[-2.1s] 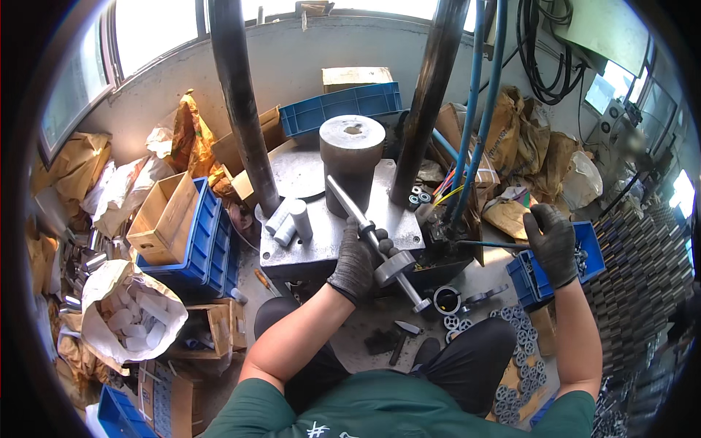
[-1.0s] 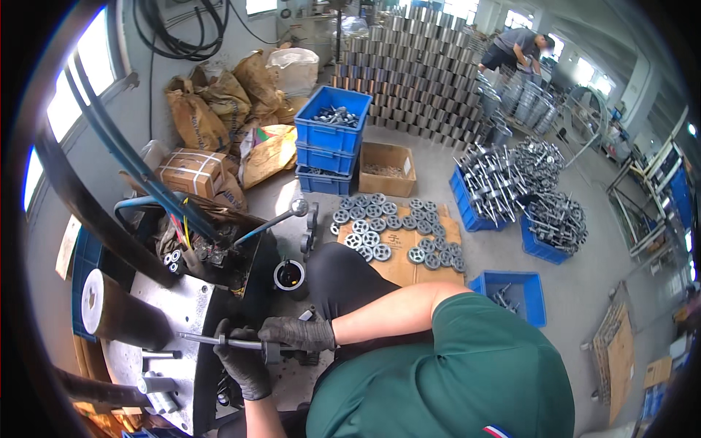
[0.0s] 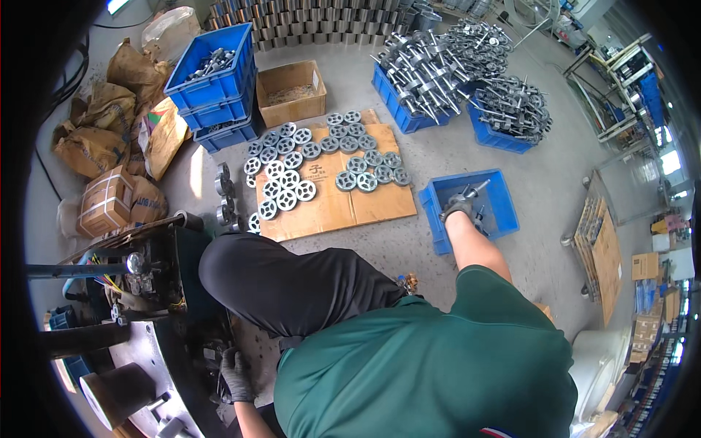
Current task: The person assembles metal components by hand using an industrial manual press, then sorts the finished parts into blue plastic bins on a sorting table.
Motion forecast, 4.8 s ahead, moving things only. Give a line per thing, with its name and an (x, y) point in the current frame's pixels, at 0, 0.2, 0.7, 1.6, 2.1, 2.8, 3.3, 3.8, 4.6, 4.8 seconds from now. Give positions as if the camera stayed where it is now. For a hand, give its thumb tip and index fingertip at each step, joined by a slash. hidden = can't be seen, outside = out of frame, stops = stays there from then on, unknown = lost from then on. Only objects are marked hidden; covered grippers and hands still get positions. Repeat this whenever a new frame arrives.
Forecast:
left hand: (238, 355)/(239, 351) (248, 357)/(248, 353) (245, 363)/(243, 359) outside (455, 404)/(459, 402) (442, 415)/(443, 416) (432, 426)/(434, 427) (429, 431)/(431, 433) (444, 424)/(445, 425) (444, 422)/(445, 423)
right hand: (465, 213)/(463, 206) (475, 193)/(471, 192) (418, 201)/(429, 197) (199, 223)/(203, 220) (205, 231)/(206, 241) (205, 227)/(204, 227) (214, 243)/(215, 243) (221, 232)/(216, 233) (213, 241)/(212, 240) (218, 231)/(215, 227)

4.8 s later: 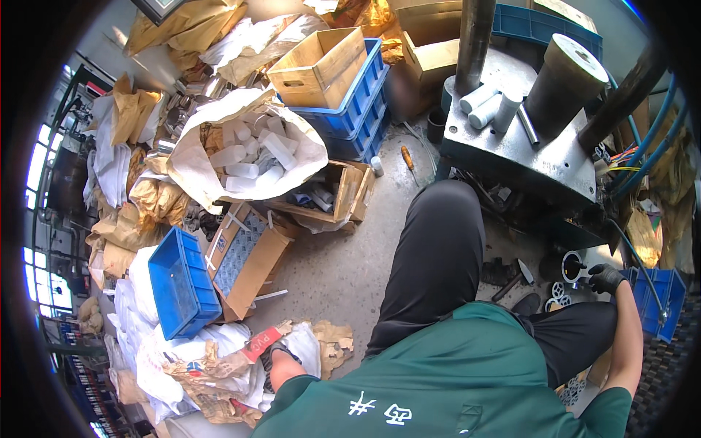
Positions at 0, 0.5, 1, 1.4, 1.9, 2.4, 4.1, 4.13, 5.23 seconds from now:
stepped steel shaft: hidden hidden hidden hidden hidden (318, 278) (547, 365) (542, 373) (564, 358)
left hand: (279, 341)/(275, 338) (278, 337)/(273, 334) (274, 334)/(270, 330) (275, 342)/(270, 337) (277, 345)/(272, 339) (313, 280)/(320, 279) (499, 207)/(500, 207) (496, 208)/(499, 209) (476, 215)/(484, 208)
right hand: (589, 283)/(588, 274) (587, 281)/(585, 273) (587, 276)/(584, 269) (595, 278)/(593, 272) (591, 272)/(588, 266) (579, 257)/(575, 247) (547, 356)/(542, 357) (543, 363)/(539, 365) (561, 349)/(558, 353)

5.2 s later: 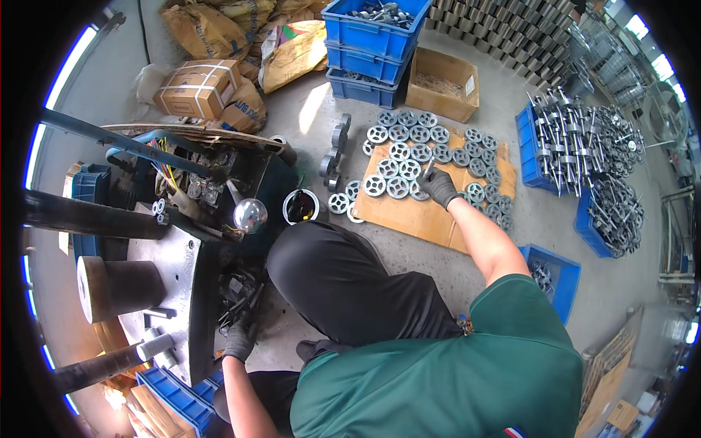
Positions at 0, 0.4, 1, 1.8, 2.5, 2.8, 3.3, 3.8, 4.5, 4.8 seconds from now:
stepped steel shaft: (428, 175) (425, 177) (422, 175) (382, 155) (482, 205) (468, 310) (114, 405) (43, 276) hidden hidden
spoked metal wheel: (419, 191) (419, 191) (418, 191) (411, 177) (453, 236) (373, 273) (163, 347) (86, 280) (82, 292) (82, 292)
press lever with ball knob: (238, 198) (238, 198) (238, 198) (238, 198) (238, 198) (238, 198) (238, 198) (220, 202) (232, 201) (232, 201)
left hand: (255, 327)/(250, 312) (258, 328)/(249, 314) (262, 330)/(256, 321) (262, 327)/(259, 319) (260, 317)/(256, 308) (256, 317)/(240, 299) (183, 333)/(141, 318) (86, 261)/(79, 264) (140, 327)/(127, 335) (154, 325)/(140, 328)
right hand: (416, 183)/(421, 184) (416, 183)/(418, 175) (415, 183)/(426, 174) (409, 178)/(415, 173) (449, 223)/(448, 219) (372, 262)/(358, 240) (204, 360)/(163, 320) (250, 240)/(248, 207) (250, 337)/(219, 322) (201, 333)/(172, 311)

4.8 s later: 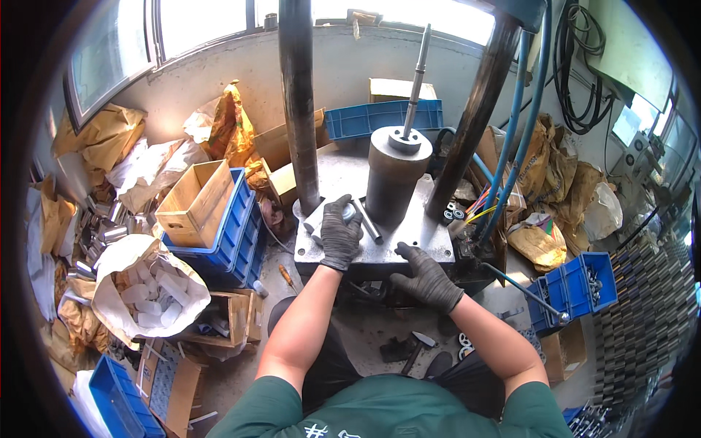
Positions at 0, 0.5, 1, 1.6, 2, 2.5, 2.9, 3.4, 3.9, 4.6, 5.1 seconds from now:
translucent plastic bearing tube: (348, 216) (396, 277) (435, 239) (447, 191) (423, 247) (306, 291) hidden hidden hidden hidden hidden
small plastic tube cap: (348, 211) (365, 226) (383, 240) (388, 239) (398, 242) hidden hidden hidden hidden hidden hidden
stack of small ball bearings: hidden (394, 276) (430, 239) (429, 225) stops
single small ball bearing: hidden hidden hidden hidden hidden hidden hidden hidden hidden (415, 21) (419, 63)
left hand: (360, 217)/(351, 200) (405, 247)/(408, 244) (381, 222)/(389, 224) (376, 221)/(395, 226) (408, 236)/(406, 231) (292, 290)/(292, 278) (156, 277)/(141, 267) (407, 231)/(414, 215) (425, 207)/(427, 202) (396, 16)/(392, 20) (381, 30)/(381, 43)
right hand: (393, 280)/(397, 246) (390, 289)/(377, 267) (448, 232)/(447, 230) (444, 194)/(456, 173) (433, 242)/(437, 240) (426, 260)/(417, 244) (434, 260)/(431, 241) (471, 232)/(470, 226) (469, 240)/(469, 233) (466, 248)/(467, 240) (468, 249)/(471, 242)

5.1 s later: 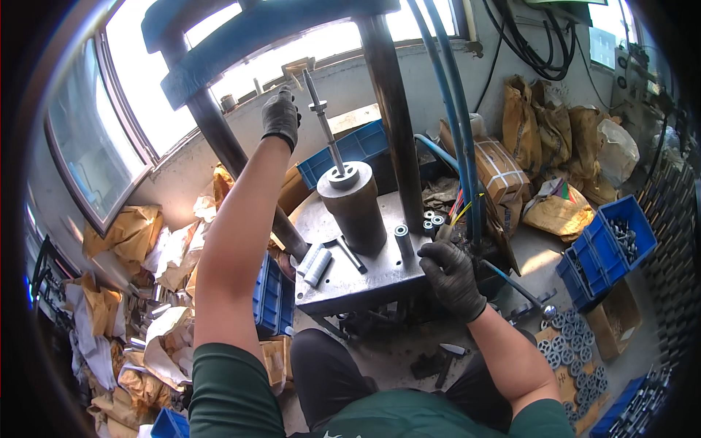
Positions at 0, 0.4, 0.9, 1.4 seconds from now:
steel pressing sleeve: (352, 254) (347, 252) (319, 230) (299, 67)
press lever with ball knob: (515, 287) (515, 287) (511, 260) (506, 232)
left hand: (287, 89)/(293, 99) (362, 261)/(358, 254) (333, 237)/(327, 228) (314, 66)/(306, 56)
right hand: (423, 261)/(422, 253) (499, 296)/(498, 280) (533, 234)/(532, 221) (508, 176)/(508, 161)

